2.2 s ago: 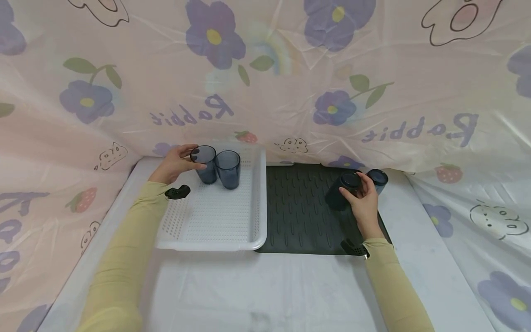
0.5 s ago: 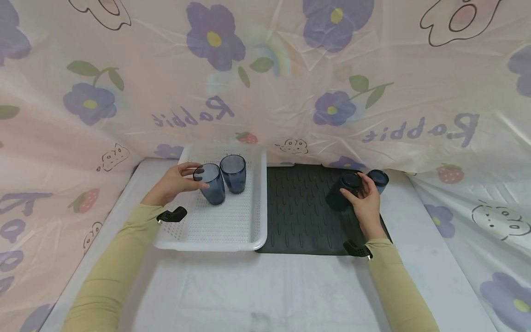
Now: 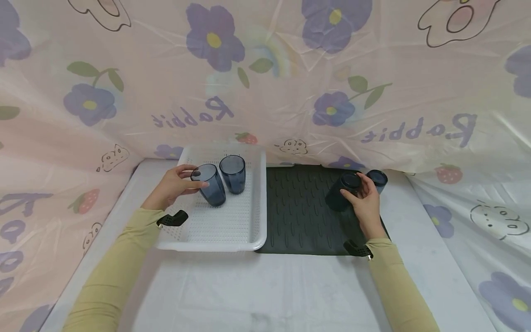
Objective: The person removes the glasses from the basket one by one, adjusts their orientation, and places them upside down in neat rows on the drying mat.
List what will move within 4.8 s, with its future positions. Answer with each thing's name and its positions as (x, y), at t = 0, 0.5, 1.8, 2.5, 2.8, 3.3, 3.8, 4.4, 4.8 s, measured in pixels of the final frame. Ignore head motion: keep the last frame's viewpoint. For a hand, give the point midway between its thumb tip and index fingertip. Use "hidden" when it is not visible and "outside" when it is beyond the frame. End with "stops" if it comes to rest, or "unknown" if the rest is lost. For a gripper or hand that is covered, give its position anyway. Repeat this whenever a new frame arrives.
blue translucent glass: (210, 184) (209, 184) (209, 188) (202, 172) (210, 171) (228, 173) (242, 173) (264, 176) (271, 177)
left hand: (202, 175) (201, 176) (200, 179) (186, 166) (191, 166) (206, 168) (219, 169) (241, 174) (250, 175)

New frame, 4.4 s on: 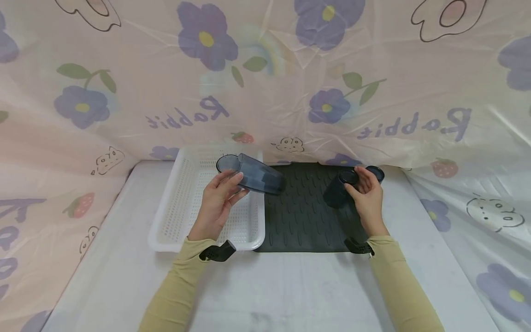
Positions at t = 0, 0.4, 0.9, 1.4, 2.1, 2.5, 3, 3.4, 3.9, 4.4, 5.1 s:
blue translucent glass: (261, 175) (268, 176) (271, 175) (271, 173) (277, 169) (278, 170) (278, 171) (279, 172) (285, 174) (288, 177) (296, 176)
left hand: (237, 173) (246, 174) (250, 173) (250, 170) (256, 165) (257, 166) (259, 167) (258, 168) (263, 172) (266, 174) (255, 174)
right hand: (356, 176) (358, 174) (349, 173) (327, 179) (310, 176) (305, 176) (300, 176) (301, 175) (307, 172) (310, 172) (320, 168)

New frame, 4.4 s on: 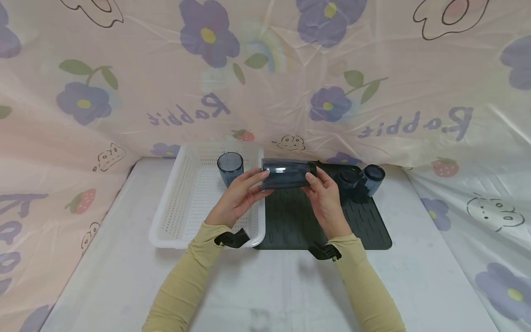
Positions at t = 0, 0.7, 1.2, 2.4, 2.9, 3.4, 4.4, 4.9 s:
blue translucent glass: (289, 175) (297, 174) (300, 174) (313, 179) (317, 180) (317, 180) (319, 185) (317, 185)
left hand: (266, 171) (255, 172) (240, 168) (212, 162) (209, 159) (210, 160) (213, 155) (216, 155)
right hand: (310, 170) (321, 166) (325, 165) (332, 169) (335, 170) (333, 170) (328, 175) (327, 175)

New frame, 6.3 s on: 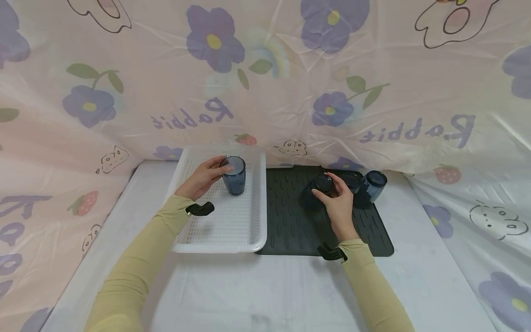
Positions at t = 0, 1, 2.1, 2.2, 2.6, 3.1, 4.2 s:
blue translucent glass: (234, 175) (234, 175) (236, 179) (235, 180) (233, 185) (231, 189) (227, 203)
left hand: (229, 162) (233, 166) (235, 170) (235, 171) (233, 175) (231, 182) (227, 194)

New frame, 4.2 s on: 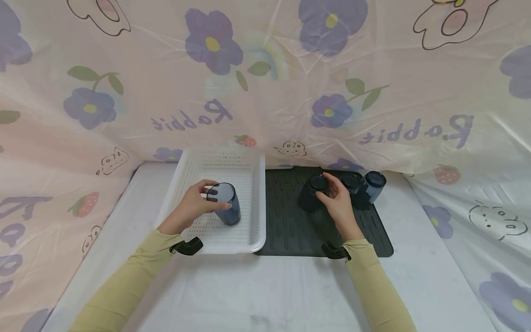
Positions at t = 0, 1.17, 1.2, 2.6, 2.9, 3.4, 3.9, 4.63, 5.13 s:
blue translucent glass: (226, 204) (232, 175) (232, 174) (265, 174) (273, 178) (280, 183) (283, 185) (289, 186) (299, 181)
left hand: (226, 195) (222, 167) (222, 166) (248, 167) (256, 171) (264, 176) (265, 177) (266, 182) (253, 179)
right hand: (324, 183) (335, 167) (335, 166) (313, 174) (308, 175) (306, 179) (301, 183) (307, 183) (320, 178)

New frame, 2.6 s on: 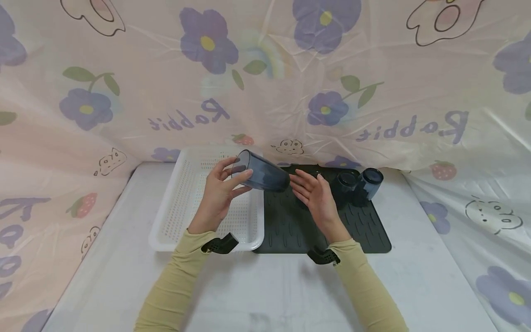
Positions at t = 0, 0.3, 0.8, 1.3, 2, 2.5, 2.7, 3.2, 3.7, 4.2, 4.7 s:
blue translucent glass: (262, 172) (270, 176) (277, 181) (280, 183) (286, 184) (296, 179) (300, 178) (303, 179) (304, 180) (303, 182) (300, 184)
left hand: (245, 165) (252, 169) (261, 174) (262, 176) (263, 180) (250, 178) (245, 178) (228, 176) (218, 175) (214, 176) (213, 177)
right hand: (310, 172) (305, 173) (303, 177) (298, 181) (304, 181) (316, 176) (320, 175) (325, 174) (327, 173) (324, 174) (316, 178)

